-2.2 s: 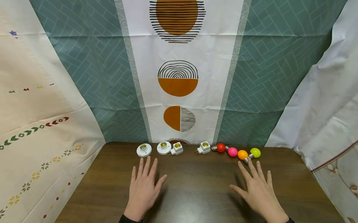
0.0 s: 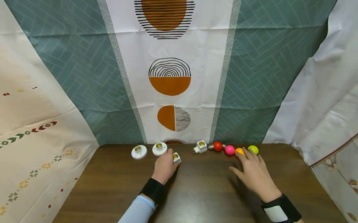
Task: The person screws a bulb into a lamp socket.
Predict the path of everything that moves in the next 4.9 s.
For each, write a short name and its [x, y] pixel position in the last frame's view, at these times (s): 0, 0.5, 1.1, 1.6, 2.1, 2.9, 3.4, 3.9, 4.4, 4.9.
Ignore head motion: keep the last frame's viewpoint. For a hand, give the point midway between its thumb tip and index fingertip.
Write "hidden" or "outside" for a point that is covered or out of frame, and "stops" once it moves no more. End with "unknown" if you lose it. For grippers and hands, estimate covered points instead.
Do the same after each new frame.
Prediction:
white square plug-in lamp socket: [176, 158] [179, 164] [187, 169] [187, 169] [186, 170] [186, 171] [188, 170] [193, 168] stops
yellow-green light bulb: [253, 150] [253, 150] [252, 150] [250, 152] [257, 157] [246, 148] [229, 151] [214, 157] [203, 163] [201, 165]
left hand: [174, 160] [178, 165] [186, 170] [186, 170] [185, 172] [186, 173] [186, 172] [192, 171] [196, 171] [198, 170]
right hand: [232, 161] [244, 150] [249, 148] [249, 152] [256, 158] [241, 148] [221, 150] [208, 158] [199, 165] [196, 167]

